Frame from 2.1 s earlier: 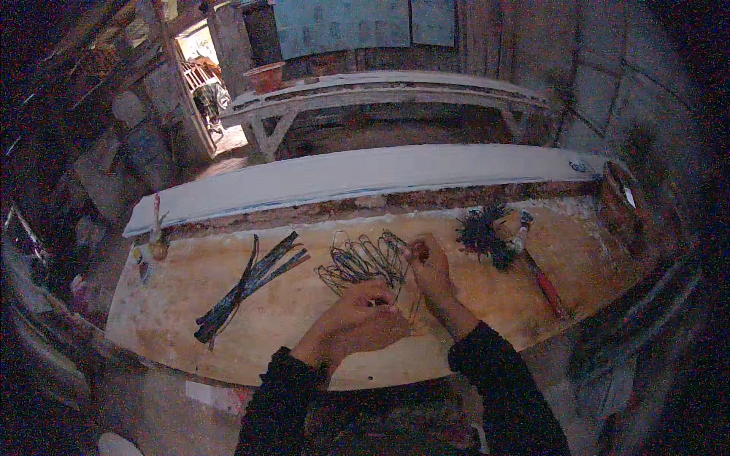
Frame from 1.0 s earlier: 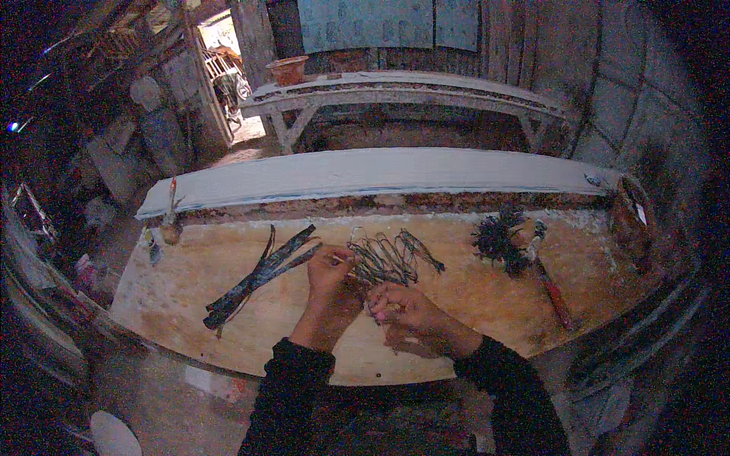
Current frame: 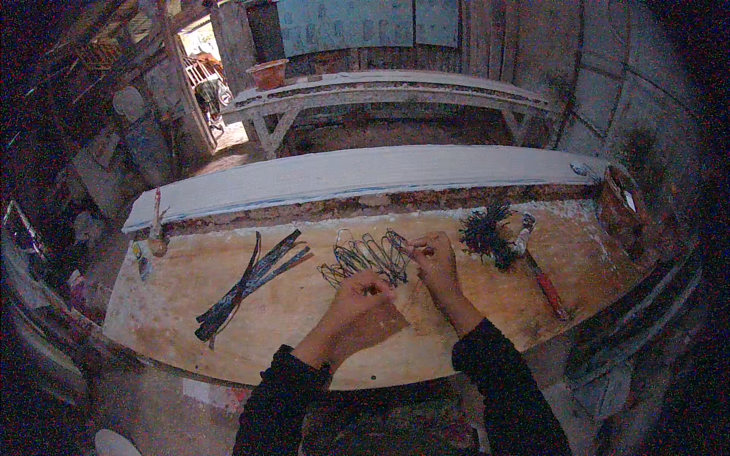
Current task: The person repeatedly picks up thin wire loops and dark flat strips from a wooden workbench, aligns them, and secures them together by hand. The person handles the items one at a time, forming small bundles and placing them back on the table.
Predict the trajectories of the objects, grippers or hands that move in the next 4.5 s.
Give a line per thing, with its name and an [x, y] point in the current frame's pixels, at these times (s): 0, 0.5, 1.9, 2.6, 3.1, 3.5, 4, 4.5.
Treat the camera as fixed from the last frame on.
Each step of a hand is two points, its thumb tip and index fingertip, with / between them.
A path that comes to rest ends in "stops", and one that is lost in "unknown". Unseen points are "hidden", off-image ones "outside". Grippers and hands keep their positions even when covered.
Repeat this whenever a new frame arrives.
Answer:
thin twisted dark loop: [394, 270] [347, 262] [337, 285] [337, 285] hidden hidden hidden hidden
dark flat strip: [244, 284] [244, 284] [238, 279] [288, 245] [368, 275] [374, 275] [382, 276] [383, 277]
left hand: [389, 292]/[386, 287] [331, 253]/[330, 256] [250, 271]/[245, 264] [290, 241]/[288, 243] [370, 270]/[361, 273] [372, 273]/[364, 276] [376, 282]/[372, 276] [381, 280]/[372, 279]
right hand: [410, 250]/[412, 249] [385, 277]/[391, 279] [411, 256]/[417, 256] [380, 280]/[384, 277] [374, 293]/[378, 291] [376, 287]/[380, 289] [384, 277]/[384, 279] [380, 283]/[383, 285]

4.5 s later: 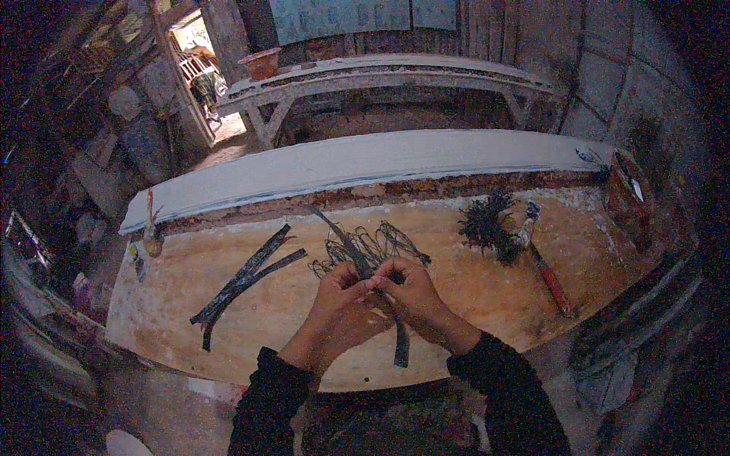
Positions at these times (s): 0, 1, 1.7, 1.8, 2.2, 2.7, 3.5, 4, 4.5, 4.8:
left hand: [374, 279]/[364, 277] [369, 277]/[367, 268] [355, 267]/[355, 269] [355, 266]/[354, 267] [352, 261]/[350, 255] [365, 268]/[368, 264] [352, 261]/[351, 263] [371, 276]/[367, 279] [378, 287]/[368, 289] [371, 271]/[367, 276]
right hand: [373, 281]/[377, 283] [376, 280]/[378, 278] [370, 293]/[373, 281] [370, 296]/[371, 283] [368, 309]/[363, 300] [369, 294]/[368, 285] [372, 291]/[378, 288] [376, 276]/[380, 278] [380, 272]/[383, 268] [374, 282]/[376, 271]

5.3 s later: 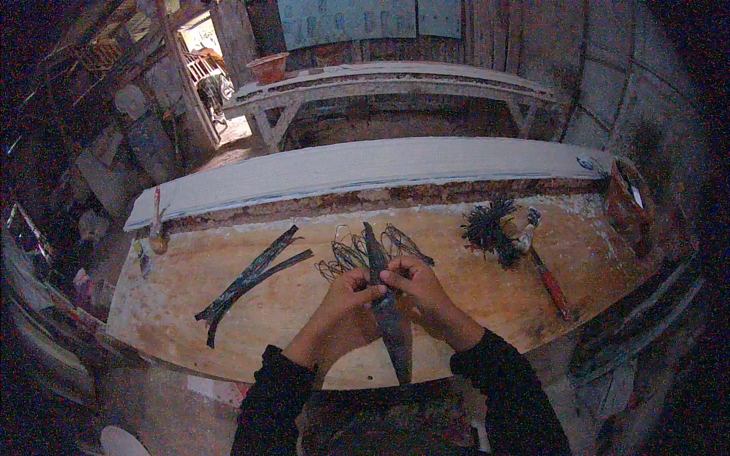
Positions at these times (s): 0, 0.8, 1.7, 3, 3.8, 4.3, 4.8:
dark flat strip: [384, 296] [383, 302] [379, 309] [358, 281] [376, 274] [367, 270] [371, 275]
left hand: [384, 285]/[377, 284] [364, 273]/[360, 275] [365, 270]/[362, 275] [356, 264]/[351, 260] [371, 276]/[368, 265] [362, 270]/[358, 257] [369, 276]/[367, 257]
right hand: [379, 279]/[383, 276] [378, 279]/[386, 276] [376, 278]/[384, 284] [365, 301]/[369, 283] [376, 283]/[376, 272] [376, 287]/[376, 276] [377, 285]/[379, 280]

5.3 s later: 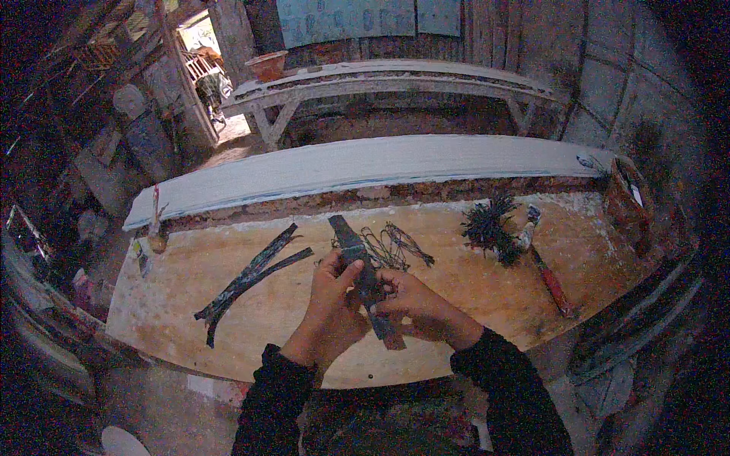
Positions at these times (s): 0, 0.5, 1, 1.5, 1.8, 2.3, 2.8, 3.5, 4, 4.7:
dark flat strip: [366, 277] [364, 271] [375, 276] [377, 274] [381, 276] [386, 281] [270, 281] [121, 301] [366, 257] [379, 277]
narrow dark strip: hidden hidden hidden hidden hidden hidden [397, 295] [420, 265] [420, 325] [420, 325]
left hand: [363, 264]/[361, 250] [369, 267]/[369, 258] [379, 276]/[375, 272] [381, 278]/[384, 271] [382, 278]/[387, 271] [384, 278]/[389, 267] [228, 252]/[239, 234] [108, 290]/[111, 274] [367, 255]/[369, 252] [380, 275]/[380, 269]
right hand: [372, 310]/[367, 290] [372, 291]/[373, 285] [383, 278]/[388, 281] [385, 281]/[390, 284] [386, 281]/[393, 284] [389, 277]/[394, 278] [395, 276]/[399, 277] [411, 256]/[416, 260] [410, 254]/[413, 254] [386, 273]/[387, 279]

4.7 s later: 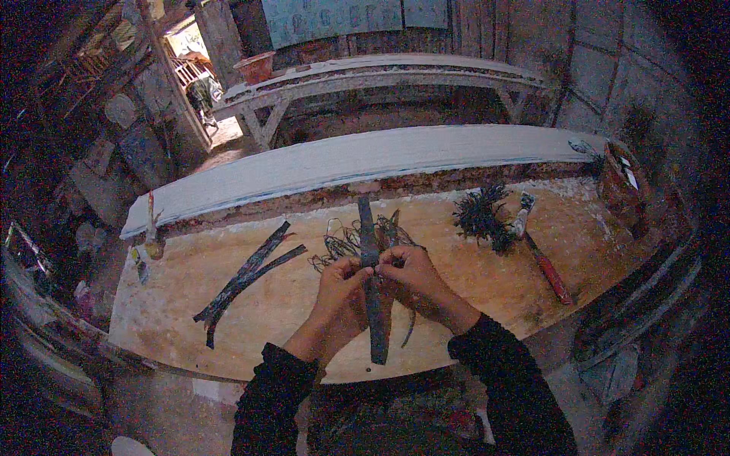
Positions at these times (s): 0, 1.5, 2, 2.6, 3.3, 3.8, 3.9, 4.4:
dark flat strip: [372, 271] [371, 274] [373, 274] [225, 285] [343, 251] [376, 268] stops
narrow dark strip: hidden hidden hidden [394, 279] [396, 280] [398, 305] stops
left hand: [372, 269]/[372, 263] [370, 269]/[371, 266] [362, 273]/[367, 269] [191, 270]/[202, 250] [340, 246]/[341, 243] [376, 265]/[377, 259] [376, 267]/[377, 262] [375, 269]/[373, 267]
right hand: [378, 267]/[379, 274] [373, 273]/[378, 277] [378, 272]/[381, 271] [380, 281]/[386, 278] [390, 254]/[391, 247] [376, 263]/[375, 267] [378, 264]/[378, 269] [379, 267]/[381, 270]

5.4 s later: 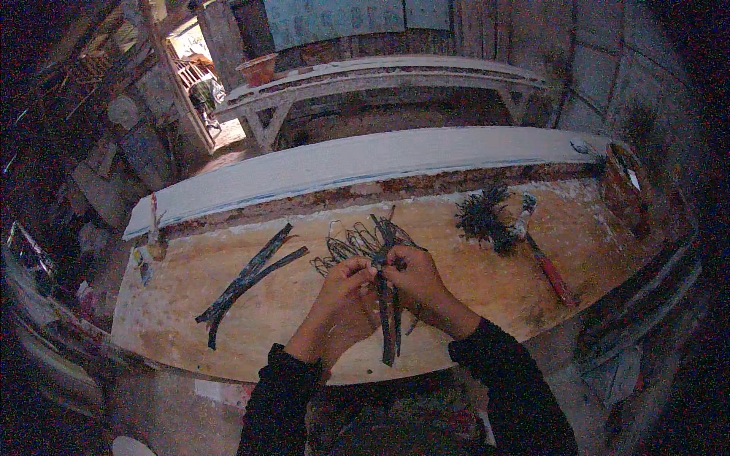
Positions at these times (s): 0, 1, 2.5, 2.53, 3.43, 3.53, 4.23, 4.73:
dark flat strip: [382, 277] [304, 260] [351, 271] [351, 271] [378, 235] [380, 233] [371, 244] [361, 248]
left hand: [374, 270]/[372, 267] [280, 265]/[288, 251] [342, 268]/[345, 259] [344, 269]/[345, 259] [327, 253]/[331, 251] [330, 255]/[335, 253] [358, 269]/[359, 268] [364, 272]/[366, 268]
right hand: [383, 268]/[387, 268] [380, 275]/[386, 271] [364, 275]/[361, 284] [365, 273]/[363, 284] [439, 221]/[430, 225] [451, 214]/[437, 217] [379, 265]/[377, 262] [373, 272]/[375, 271]

